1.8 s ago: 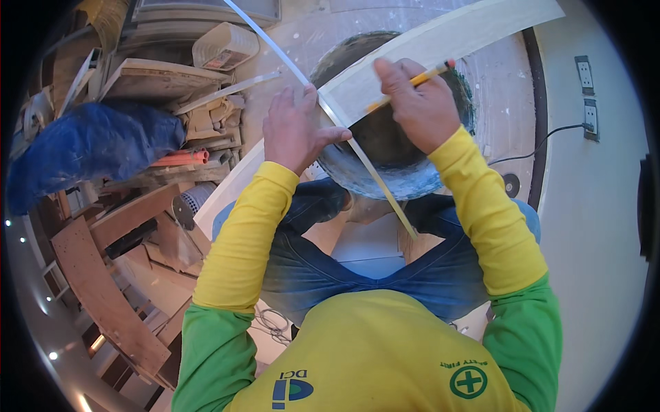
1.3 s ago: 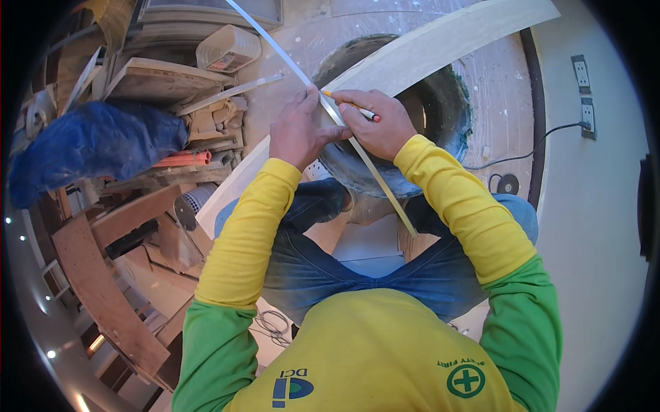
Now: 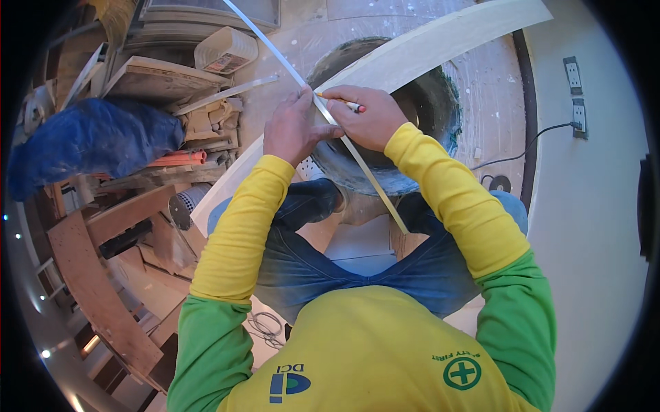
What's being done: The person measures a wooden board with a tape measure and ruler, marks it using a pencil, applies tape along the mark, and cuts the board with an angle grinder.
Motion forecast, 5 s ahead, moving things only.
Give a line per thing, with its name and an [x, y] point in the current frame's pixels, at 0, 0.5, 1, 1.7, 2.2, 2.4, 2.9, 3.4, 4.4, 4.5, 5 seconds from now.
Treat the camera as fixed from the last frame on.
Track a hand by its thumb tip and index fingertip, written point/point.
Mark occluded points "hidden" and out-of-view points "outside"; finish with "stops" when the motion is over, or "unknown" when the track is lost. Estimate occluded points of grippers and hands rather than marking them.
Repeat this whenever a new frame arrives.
long pale wooden board: [353, 78] [349, 91] [337, 99] [350, 94] [355, 76] [356, 79] [333, 96] [338, 100] [324, 97] [317, 96] [235, 95]
thin metal straightedge strip: [323, 108] [323, 107] [361, 104] [558, 74] [524, 260] [506, 266] [523, 196] hidden hidden hidden hidden
yellow pencil with red end: [342, 102] [405, 103] hidden hidden hidden hidden hidden hidden [394, 197] [385, 187] [344, 95]
mortar-stained bucket: [387, 115] [387, 115] [387, 115] [387, 115] [387, 115] [387, 115] [387, 115] [387, 115] [380, 110] [375, 104] [335, 33]
left hand: [335, 132]/[306, 87] [336, 134]/[305, 86] [313, 140]/[284, 90] [284, 159]/[242, 120] [228, 130]/[218, 109] [228, 126]/[217, 105] [184, 193]/[173, 179] [275, 134]/[253, 111] [280, 115]/[273, 124] [272, 119]/[267, 125] [197, 134]/[212, 138]
right hand: [332, 104]/[327, 97] [377, 105]/[389, 122] [359, 125]/[369, 129] [547, 59]/[533, 52] [487, 322]/[488, 317] [473, 321]/[473, 321] [519, 248]/[521, 249] [578, 210]/[567, 202] [399, 157]/[403, 160] [392, 147]/[395, 150] [343, 54]/[346, 55]

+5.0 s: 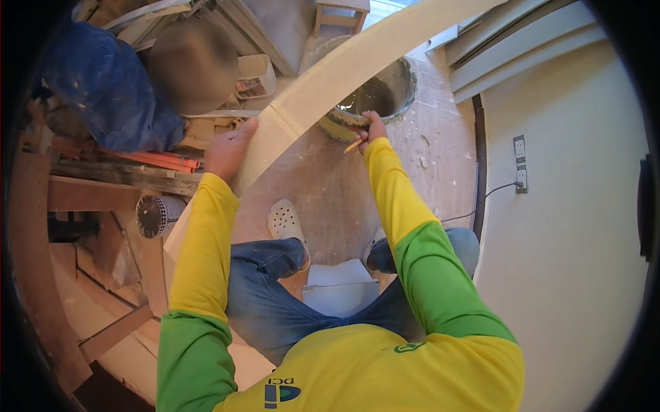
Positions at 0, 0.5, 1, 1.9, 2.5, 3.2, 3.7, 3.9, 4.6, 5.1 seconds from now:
long pale wooden board: [297, 107] [268, 133] [292, 172] [329, 169] [337, 161] [369, 150] [352, 154] [352, 155] [357, 153] [357, 153]
yellow pencil with red end: [355, 145] [364, 113] [449, 215] [409, 236] [399, 202] [409, 198] [408, 199] [407, 196] [408, 192] [409, 227]
mortar-stained bucket: [366, 95] [361, 77] [359, 89] [359, 89] [359, 89] [359, 89] [359, 89] [359, 89] [357, 83] [358, 103]
left hand: [254, 123]/[250, 137] [224, 158]/[219, 171] [242, 185]/[232, 192] [302, 168]/[287, 173] [290, 175]/[282, 164] [288, 194]/[284, 174] [301, 188]/[296, 166] [303, 190]/[296, 165] [322, 51]/[323, 53] [307, 74]/[304, 69]
right hand: [366, 112]/[365, 114] [372, 91]/[367, 102] [444, 206]/[447, 208] [410, 231]/[407, 238] [397, 199]/[395, 204] [400, 198]/[398, 202] [402, 199]/[400, 203] [402, 196]/[400, 199] [401, 190]/[398, 194] [401, 232]/[401, 227]

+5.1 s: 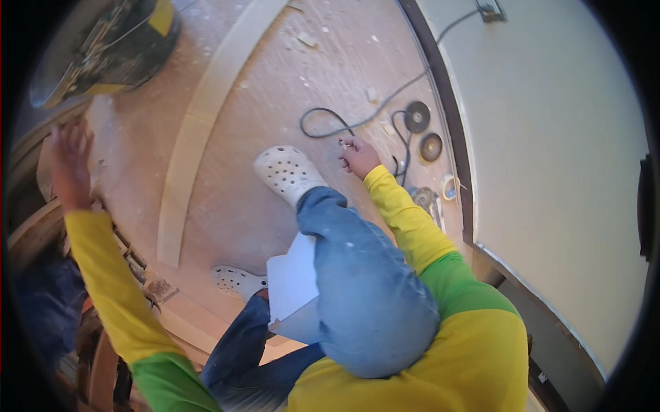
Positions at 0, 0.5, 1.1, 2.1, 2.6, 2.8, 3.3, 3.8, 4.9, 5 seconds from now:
yellow pencil with red end: [345, 147] [362, 181] [362, 181] hidden hidden hidden hidden hidden hidden hidden
teal angle grinder: [423, 201] [423, 201] [423, 209] [301, 140] [304, 140] [307, 138] [262, 137] [281, 143] [265, 122] [239, 136]
left hand: [59, 136]/[64, 122] [224, 233]/[219, 225] [258, 198]/[253, 190] [305, 124]/[262, 123] [307, 125]/[263, 122] [310, 123]/[267, 116] [266, 128]/[223, 139] [328, 226]/[276, 180] [282, 195]/[256, 167] [219, 186]/[196, 167]
right hand: [340, 152]/[339, 142] [396, 189]/[404, 177] [419, 233]/[427, 223] [301, 139]/[288, 77] [279, 105]/[266, 73] [282, 92]/[275, 68] [295, 183]/[295, 140] [294, 198]/[278, 177] [276, 168]/[277, 141] [259, 177]/[262, 140]

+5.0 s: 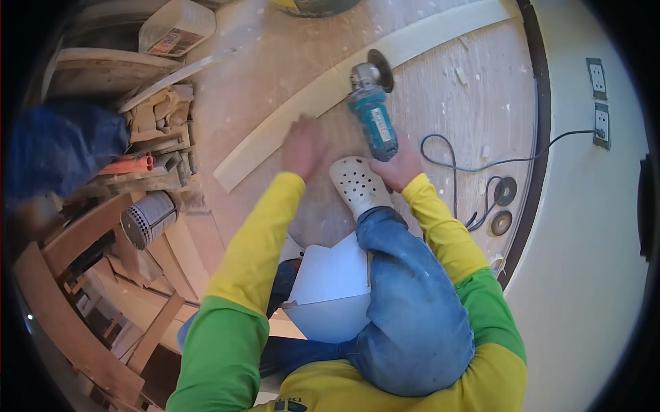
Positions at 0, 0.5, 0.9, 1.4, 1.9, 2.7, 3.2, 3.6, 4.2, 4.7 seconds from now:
long pale wooden board: [343, 79] [365, 71] stops
teal angle grinder: [374, 115] [348, 100] [341, 102] [343, 101] stops
left hand: [327, 145]/[318, 116] [332, 127]/[323, 98] [333, 124]/[324, 103] [334, 124]/[325, 104] [335, 125]/[326, 104] [334, 125]/[325, 104] [335, 124]/[324, 102] [332, 127]/[321, 103] stops
right hand: [374, 160]/[393, 132] [360, 137]/[369, 107] stops

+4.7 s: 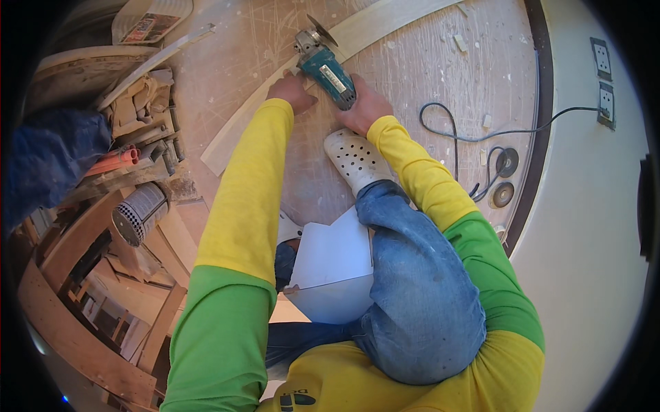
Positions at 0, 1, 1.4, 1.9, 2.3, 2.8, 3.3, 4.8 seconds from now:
teal angle grinder: [329, 74] [338, 84] [340, 87] [344, 90] [347, 94] [349, 97] [348, 97] [327, 72]
left hand: [314, 101]/[301, 73] [312, 102]/[299, 70] [308, 101]/[300, 73] [308, 101]/[300, 75] [312, 101]/[299, 73] [312, 101]/[299, 74] [311, 100]/[299, 75] [240, 185]/[223, 166]
right hand: [343, 110]/[353, 80] [350, 120]/[360, 88] [353, 123]/[363, 90] [357, 129]/[367, 97] [358, 132]/[370, 98] [361, 135]/[371, 104] [362, 134]/[369, 104] [343, 107]/[352, 78]

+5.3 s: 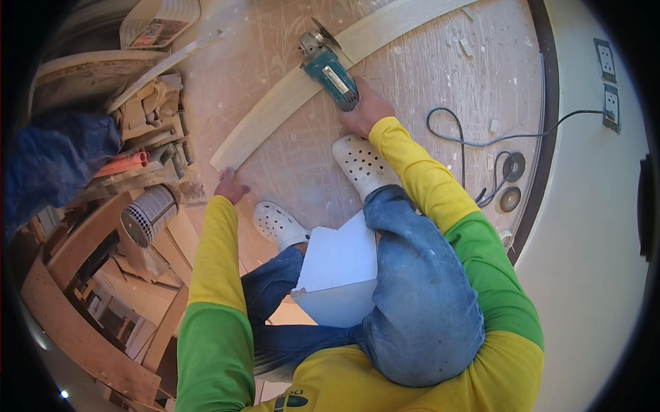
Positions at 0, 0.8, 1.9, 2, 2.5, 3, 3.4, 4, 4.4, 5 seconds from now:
teal angle grinder: [332, 76] [345, 91] [358, 104] [355, 101] [341, 86] [333, 76] [331, 75] [352, 97] [357, 102] [347, 91]
right hand: [348, 112]/[355, 85] [357, 124]/[367, 90] [369, 140]/[380, 108] [366, 138]/[377, 106] [356, 122]/[364, 90] [349, 113]/[357, 84] [346, 110]/[355, 80] [364, 135]/[375, 102] [367, 139]/[379, 107] [361, 128]/[371, 96]

